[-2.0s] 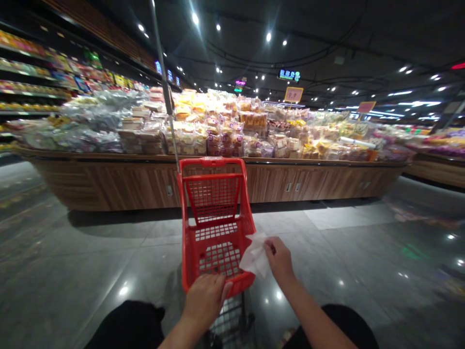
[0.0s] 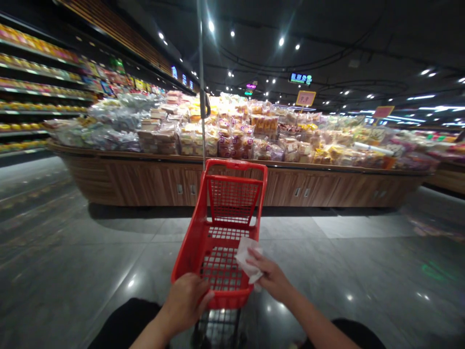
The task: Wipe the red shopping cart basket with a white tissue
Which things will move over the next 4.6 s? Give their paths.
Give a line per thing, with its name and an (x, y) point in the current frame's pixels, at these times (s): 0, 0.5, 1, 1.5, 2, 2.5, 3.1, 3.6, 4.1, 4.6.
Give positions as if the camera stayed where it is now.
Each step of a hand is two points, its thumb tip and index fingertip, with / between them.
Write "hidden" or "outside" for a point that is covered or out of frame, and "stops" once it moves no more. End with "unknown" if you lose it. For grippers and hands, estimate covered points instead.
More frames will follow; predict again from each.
white tissue: (248, 258) (242, 287) (248, 257) (235, 288) (239, 257) (246, 244) (245, 248) (248, 242) (230, 259) (236, 255)
left hand: (212, 292)/(205, 298) (209, 289)/(202, 293) (230, 283)/(228, 290) (220, 288)/(220, 296) (210, 289)/(210, 297) (204, 291)/(202, 302) (200, 284)/(198, 298) (196, 280)/(194, 293) (222, 284)/(218, 290) (216, 286)/(214, 293)
right hand: (254, 276)/(246, 262) (247, 300)/(236, 284) (248, 262)/(242, 251) (238, 302)/(233, 297) (243, 267)/(235, 257) (246, 252)/(239, 245) (240, 261)/(234, 253) (244, 255)/(237, 248) (229, 276)/(218, 265) (230, 273)/(222, 258)

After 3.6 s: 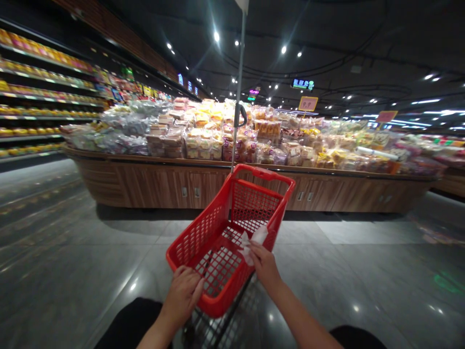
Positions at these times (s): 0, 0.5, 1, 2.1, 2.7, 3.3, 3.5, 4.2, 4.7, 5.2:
white tissue: (253, 243) (235, 260) (241, 256) (246, 245) (263, 228) (268, 229) (266, 232) (271, 230) (270, 232) (263, 237)
left hand: (203, 279)/(200, 292) (228, 283)/(224, 290) (222, 285)/(219, 293) (209, 281)/(204, 292) (229, 252)/(223, 257) (225, 254)/(220, 259) (223, 254)/(219, 259) (217, 254)/(212, 261) (215, 254)/(210, 261) (212, 253)/(207, 260)
right hand: (249, 256)/(241, 249) (234, 276)/(223, 265) (235, 274)/(228, 258) (245, 259)/(233, 244) (256, 243)/(245, 231) (265, 244)/(253, 228) (261, 250)/(248, 230) (267, 247)/(255, 227) (269, 248)/(256, 227) (261, 253)/(249, 230)

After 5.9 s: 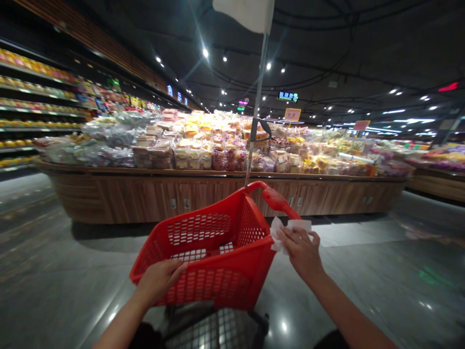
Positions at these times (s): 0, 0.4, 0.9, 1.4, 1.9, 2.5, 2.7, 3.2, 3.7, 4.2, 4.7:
white tissue: (286, 233) (276, 234) (266, 238) (259, 243) (268, 241) (249, 249) (266, 249) (280, 231) (273, 242) (275, 235) (269, 232)
left hand: (185, 265)/(181, 274) (222, 255)/(221, 251) (230, 248)/(225, 254) (224, 249)/(220, 255) (218, 250)/(216, 253) (217, 250)/(215, 253) (215, 251)/(213, 254) (213, 251)/(212, 252) (209, 252)/(208, 255) (222, 249)/(225, 242) (256, 246)/(255, 254)
right hand: (287, 240)/(277, 232) (275, 242)/(266, 237) (269, 244)/(259, 239) (265, 250)/(254, 244) (274, 250)/(261, 241) (254, 254)/(246, 249) (271, 255)/(263, 247) (286, 235)/(277, 232) (282, 244)/(272, 243) (287, 237)/(287, 226) (279, 222)/(271, 227)

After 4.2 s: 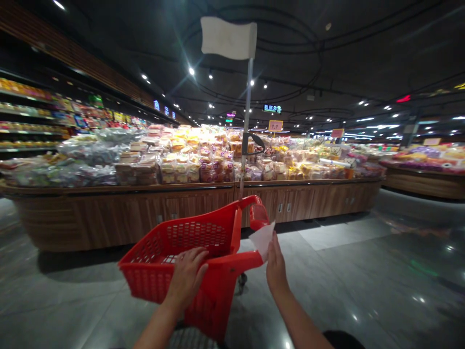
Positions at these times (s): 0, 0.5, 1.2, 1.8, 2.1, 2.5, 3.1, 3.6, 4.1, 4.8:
red shopping cart: (198, 265) (201, 258) (203, 258) (201, 259) (202, 258) (202, 257) (203, 255) stops
white tissue: (261, 241) (254, 238) (249, 258) (255, 244) (248, 247) (245, 251) (244, 239) (238, 240) (241, 228) (240, 238)
left hand: (209, 261)/(212, 253) (241, 254)/(241, 262) (233, 257)/(234, 265) (227, 259)/(229, 269) (220, 262)/(223, 274) (214, 263)/(220, 273) (213, 264)/(219, 275) (212, 265)/(219, 274) (207, 266)/(215, 275) (203, 264)/(212, 271)
right hand: (271, 242)/(272, 231) (264, 228)/(256, 234) (254, 242)/(248, 247) (259, 255)/(254, 242) (251, 256)/(241, 244) (251, 254)/(242, 247) (249, 252)/(236, 246) (240, 240)/(235, 247) (243, 222)/(243, 231) (248, 247)/(240, 229)

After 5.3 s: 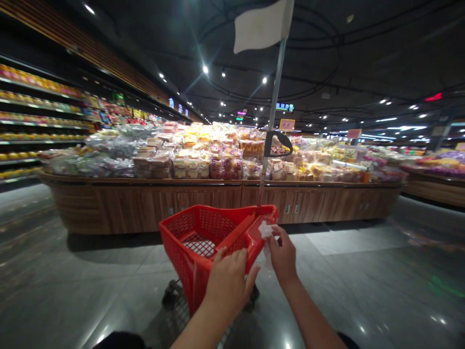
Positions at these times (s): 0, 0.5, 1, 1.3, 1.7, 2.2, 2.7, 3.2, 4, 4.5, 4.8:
red shopping cart: (215, 253) (217, 248) (218, 245) (220, 245) (221, 246) (220, 246) (218, 244) stops
white tissue: (266, 238) (260, 234) (243, 245) (249, 238) (266, 228) (264, 231) (248, 224) (229, 234) (212, 243) (234, 242) (248, 241)
left hand: (254, 265)/(249, 254) (239, 266)/(237, 257) (227, 267)/(227, 261) (225, 267)/(226, 259) (219, 266)/(222, 259) (212, 266)/(216, 261) (225, 264)/(218, 258) (225, 264)/(218, 259) (219, 262)/(213, 257) (213, 262)/(210, 251) (213, 262)/(207, 259)
right hand: (270, 238)/(266, 231) (267, 245)/(261, 231) (252, 263)/(246, 245) (256, 257)/(252, 238) (270, 241)/(270, 224) (270, 245)/(267, 225) (257, 235)/(245, 228) (240, 233)/(232, 240) (226, 234)/(218, 240) unknown

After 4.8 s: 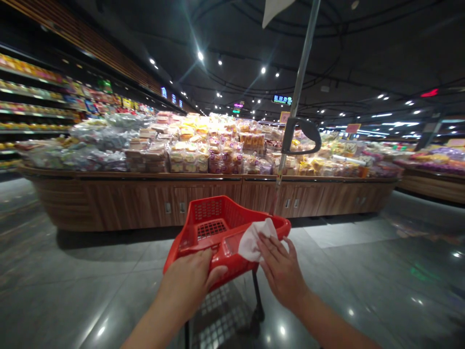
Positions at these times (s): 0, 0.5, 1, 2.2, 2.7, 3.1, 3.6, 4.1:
white tissue: (256, 239) (262, 231) (282, 223) (284, 230) (265, 241) (276, 238) (279, 260) (265, 248)
left hand: (221, 264)/(212, 260) (218, 265)/(210, 259) (213, 266)/(207, 257) (211, 270)/(204, 256) (209, 271)/(199, 257) (200, 272)/(194, 255) (187, 249)/(185, 238) (260, 259)/(257, 246)
right hand: (267, 257)/(258, 238) (266, 247)/(259, 235) (276, 233)/(270, 227) (284, 237)/(286, 227) (266, 236)/(259, 235) (284, 223)/(271, 225) (279, 237)/(275, 241) (273, 245)/(260, 248)

